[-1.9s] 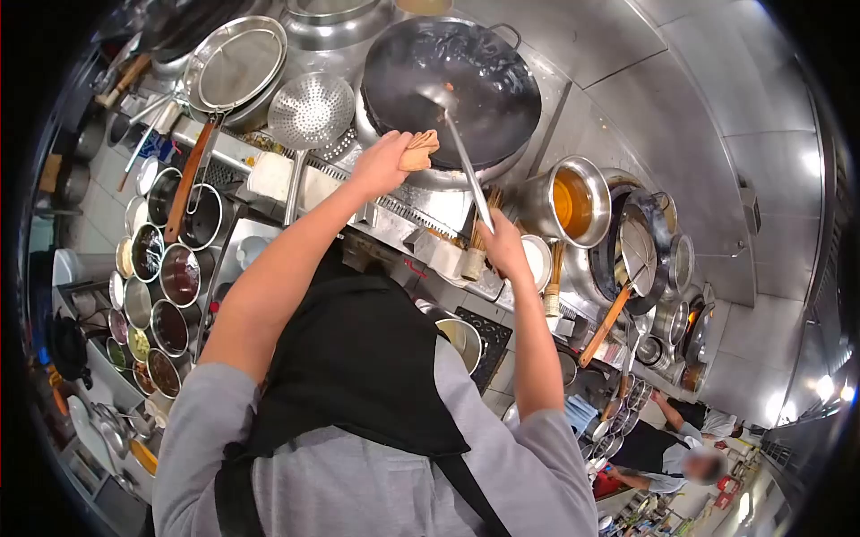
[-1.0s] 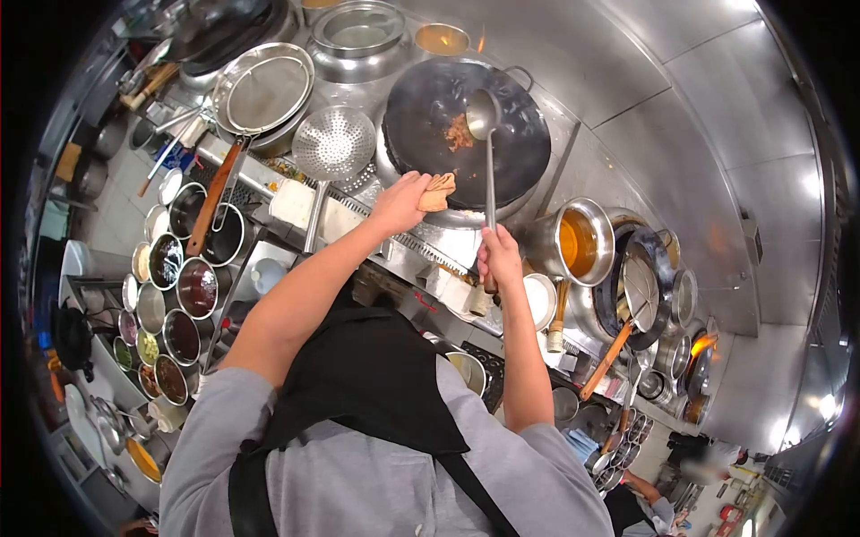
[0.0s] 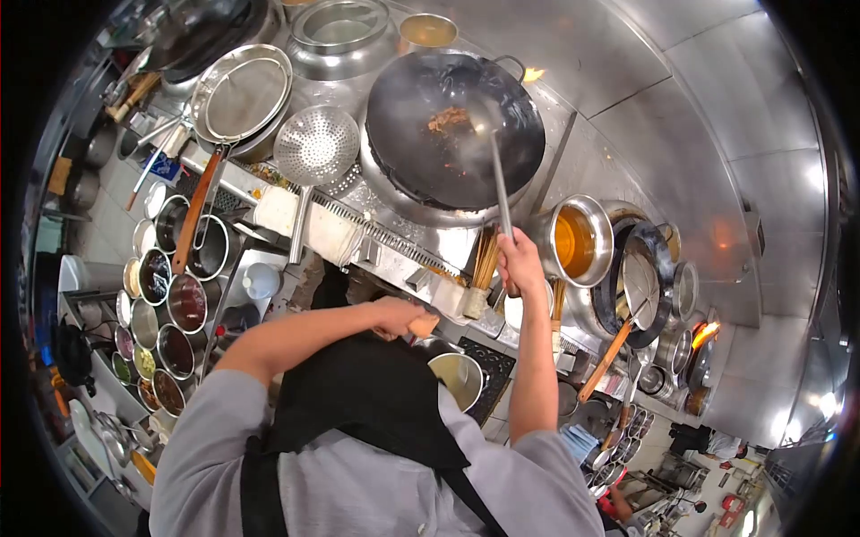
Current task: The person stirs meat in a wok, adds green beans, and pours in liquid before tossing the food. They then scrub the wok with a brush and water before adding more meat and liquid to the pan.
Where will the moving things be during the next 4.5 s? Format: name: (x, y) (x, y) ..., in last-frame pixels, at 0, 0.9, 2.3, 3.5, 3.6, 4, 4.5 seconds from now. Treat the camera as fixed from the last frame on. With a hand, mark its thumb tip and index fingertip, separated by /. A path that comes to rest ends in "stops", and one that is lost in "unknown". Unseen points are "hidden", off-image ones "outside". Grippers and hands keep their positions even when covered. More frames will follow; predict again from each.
long steel ladle with wooden grip: (500, 181) (462, 188) hidden (468, 164) (468, 179) (464, 182) (429, 156)
folded orange cloth: (422, 325) (425, 332) (207, 481) (286, 152) (308, 120) (335, 103) (255, 124)
steel mixing bowl: hidden hidden (190, 491) (334, 115) (356, 92) (383, 82) (306, 97)
green beans: hidden hidden (192, 483) (335, 114) (356, 90) (382, 80) (307, 97)
browned meat pieces: (447, 122) (430, 138) hidden (439, 131) (434, 137) (433, 111) (416, 100)
left hand: (405, 332)/(416, 320) (409, 335)/(417, 323) (203, 476)/(205, 478) (295, 128)/(292, 119) (321, 99)/(313, 91) (349, 82)/(346, 82) (267, 104)/(269, 98)
right hand: (504, 237)/(502, 233) (489, 267)/(491, 249) (441, 278)/(449, 301) (472, 220)/(484, 209) (472, 244)/(484, 232) (457, 253)/(459, 255) (417, 226)/(415, 225)

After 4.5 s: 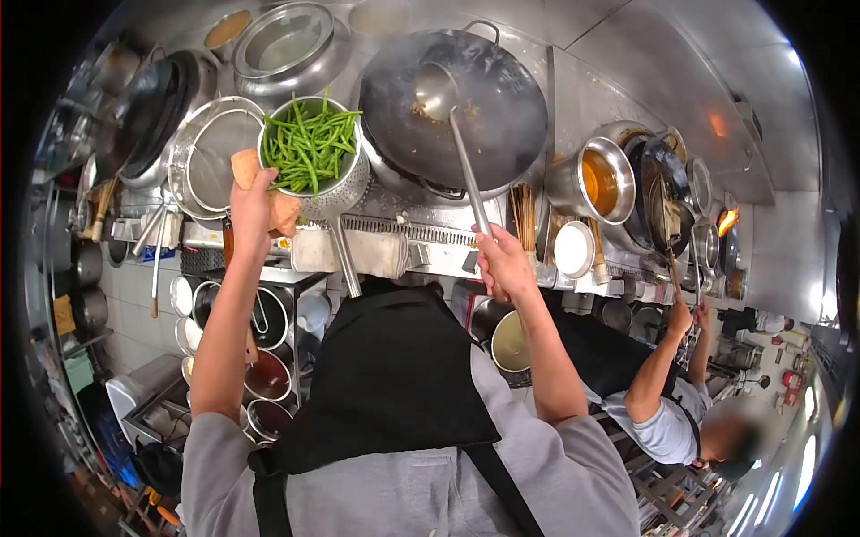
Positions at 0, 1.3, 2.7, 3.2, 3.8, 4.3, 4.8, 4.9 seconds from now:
long steel ladle with wooden grip: (466, 165) (476, 159) (499, 189) stops
folded orange cloth: (269, 196) (316, 128) (343, 440) (359, 484) (353, 513) outside outside outside
steel mixing bowl: (310, 146) (356, 90) (322, 401) (329, 468) (325, 506) (330, 527) stops
green beans: (310, 145) (355, 90) (441, 123) stops
browned meat pieces: (427, 109) (444, 114) hidden hidden hidden hidden hidden hidden
left hand: (273, 172)/(268, 162) (324, 104)/(309, 100) (333, 436)/(322, 428) (344, 489)/(345, 481) (342, 521)/(343, 514) outside outside outside
right hand: (479, 235)/(473, 232) (481, 209)/(469, 209) (436, 338)/(422, 312) (366, 500)/(360, 501) (342, 528)/(337, 529) (432, 167)/(448, 146) (394, 533)/(390, 532) (400, 530)/(397, 530)

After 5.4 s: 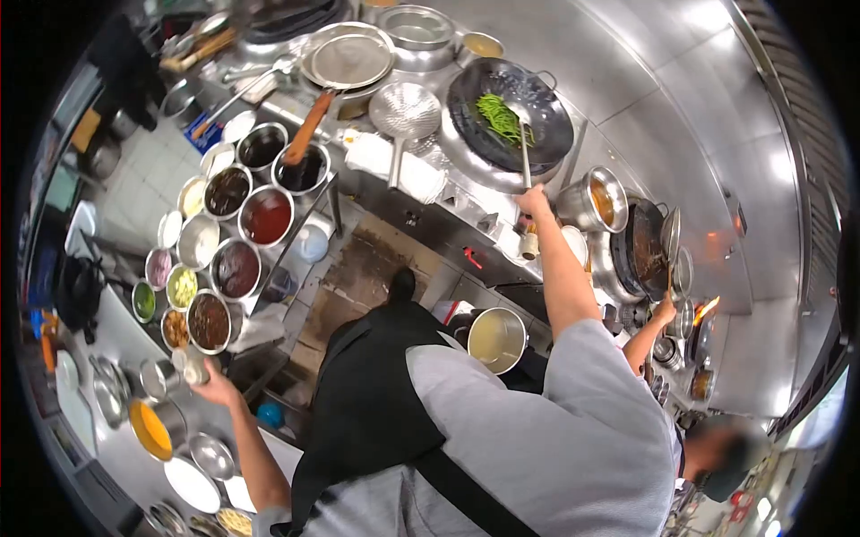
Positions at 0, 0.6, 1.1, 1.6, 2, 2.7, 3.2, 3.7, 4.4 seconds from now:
long steel ladle with wooden grip: (525, 161) (540, 151) (555, 145) (548, 141) (561, 149) (531, 158) stops
plastic squeeze bottle: (192, 367) (298, 144) (479, 56) (469, 58) (443, 69) (276, 278) (198, 372) stops
left hand: (204, 358)/(193, 369) (327, 149)/(296, 132) (508, 80)/(512, 77) (497, 78)/(500, 75) (479, 86)/(477, 78) (296, 273)/(260, 271) (204, 365)/(187, 385) (275, 338)/(280, 342) (187, 517)/(180, 523)
right hand: (518, 192)/(535, 183) (557, 200)/(557, 196) (564, 190)/(559, 186) (557, 177)/(553, 171) (560, 188)/(560, 187) (476, 151)/(478, 141) (171, 312)/(170, 308) (149, 323)/(152, 320) (168, 307)/(173, 310)

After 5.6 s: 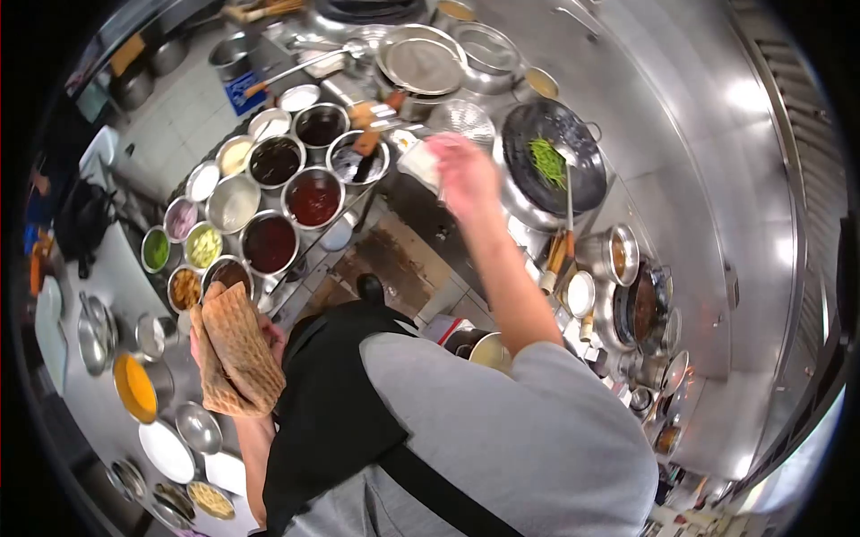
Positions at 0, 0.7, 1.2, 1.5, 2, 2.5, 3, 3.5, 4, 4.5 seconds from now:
long steel ladle with wooden grip: (568, 204) (568, 204) (568, 204) (568, 204) (568, 204) (568, 204) (568, 197) (559, 195) (580, 197) (593, 199)
folded orange cloth: (236, 349) (283, 308) (173, 396) (177, 298) (434, 234) (530, 237) (530, 185) (520, 194) (506, 196) (506, 198)
green beans: (547, 161) (547, 161) (547, 161) (547, 161) (547, 161) (547, 161) (547, 161) (559, 155) (587, 142) (576, 136)
browned meat pieces: hidden hidden hidden hidden hidden hidden hidden hidden (573, 141) (620, 141)
small metal spoon: (400, 138) (250, 197) hidden hidden hidden hidden hidden hidden hidden hidden
left hand: (187, 329)/(229, 297) (268, 300)/(276, 260) (148, 407)/(153, 369) (159, 314)/(171, 288) (444, 216)/(440, 210) (537, 225)/(524, 228) (541, 160)/(536, 174) (527, 181)/(522, 182) (517, 191)/(514, 191) (519, 190)/(519, 191)
right hand: (452, 145)/(438, 138) (289, 167)/(284, 174) (173, 309)/(163, 302) (194, 304)/(185, 275) (480, 241)/(464, 248) (485, 293)/(484, 293) (584, 227)/(569, 229) (571, 235)/(574, 238) (585, 240)/(589, 235) (597, 243)/(595, 243)

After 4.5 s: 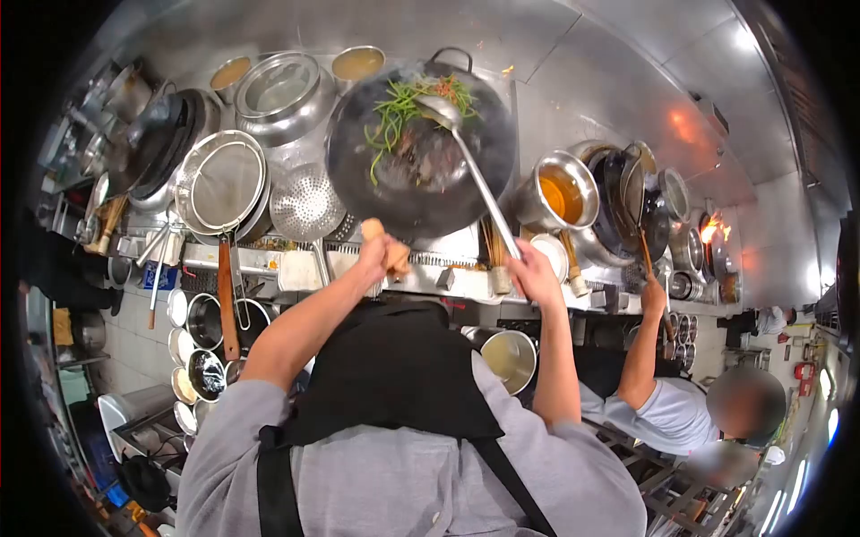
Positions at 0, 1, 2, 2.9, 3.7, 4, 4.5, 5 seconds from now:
large black wok: (421, 149) (422, 142) (409, 172) (421, 142) (423, 152) (412, 169) (418, 150) (422, 142)
long steel ladle with wooden grip: (480, 180) (438, 182) (487, 213) (455, 184) (473, 222) (484, 213) (503, 170) (463, 179)
folded orange cloth: (388, 250) (405, 210) (392, 270) (391, 220) (398, 229) (397, 267) (394, 235) (402, 214)
green beans: (417, 107) (405, 162) (418, 117) (403, 142) (415, 148) (415, 115) (409, 126) (404, 147)
browned meat pieces: (454, 94) hidden hidden (413, 141) hidden hidden hidden hidden
left hand: (394, 234)/(395, 233) (405, 188)/(407, 195) (393, 253)/(394, 255) (383, 189)/(396, 199) (401, 218)/(403, 220) (396, 249)/(399, 250) (400, 225)/(400, 226) (389, 187)/(400, 196)
right hand: (505, 260)/(504, 256) (471, 224)/(475, 209) (534, 280)/(532, 259) (467, 230)/(465, 233) (519, 280)/(519, 270) (536, 285)/(531, 273) (526, 248)/(521, 244) (470, 222)/(470, 228)

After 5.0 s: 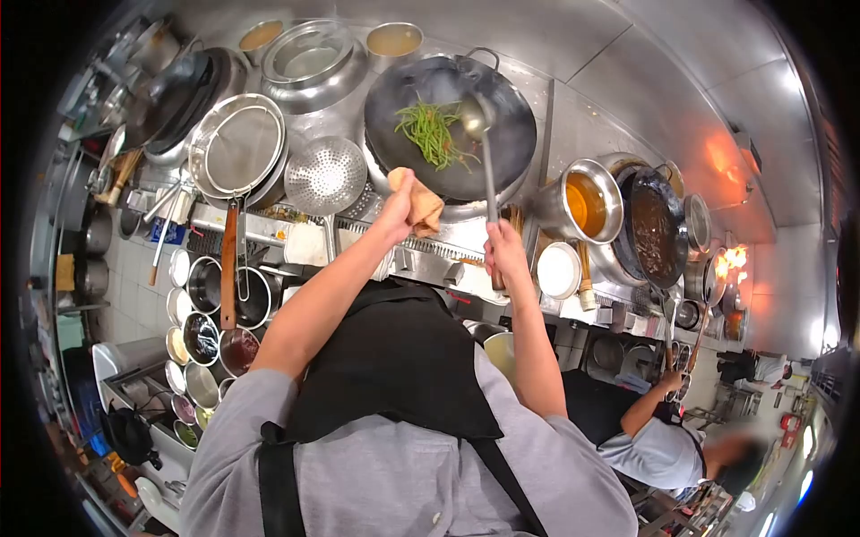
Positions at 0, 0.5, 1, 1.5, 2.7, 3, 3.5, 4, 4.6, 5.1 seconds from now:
large black wok: (450, 129) (446, 135) (433, 164) (438, 150) (435, 145) (441, 138) (447, 128) (448, 139) (449, 137) (446, 144)
long steel ladle with wooden grip: (488, 175) (489, 191) (511, 206) (492, 215) (502, 191) (516, 181) (478, 144) (486, 216) (491, 179) (517, 192)
folded orange cloth: (419, 203) (425, 208) (393, 269) (401, 243) (395, 246) (411, 214) (420, 199) (411, 214) (401, 228) (393, 248)
green beans: (431, 132) (439, 162) (460, 103) (456, 106) (450, 98) (443, 124) (431, 122) (440, 139) (452, 111) (441, 112)
left hand: (409, 173)/(420, 183) (426, 192)/(428, 193) (399, 253)/(400, 250) (403, 227)/(403, 227) (404, 225)/(405, 228) (415, 198)/(417, 202) (423, 181)/(421, 183) (414, 199)/(419, 203) (407, 213)/(409, 216) (399, 225)/(386, 206)
right hand: (488, 221)/(488, 228) (534, 253)/(537, 242) (549, 282)/(548, 272) (541, 290)/(537, 289) (517, 266)/(516, 253) (506, 232)/(505, 231) (474, 181)/(480, 179) (525, 270)/(527, 260) (515, 234)/(518, 223) (520, 235)/(513, 231)

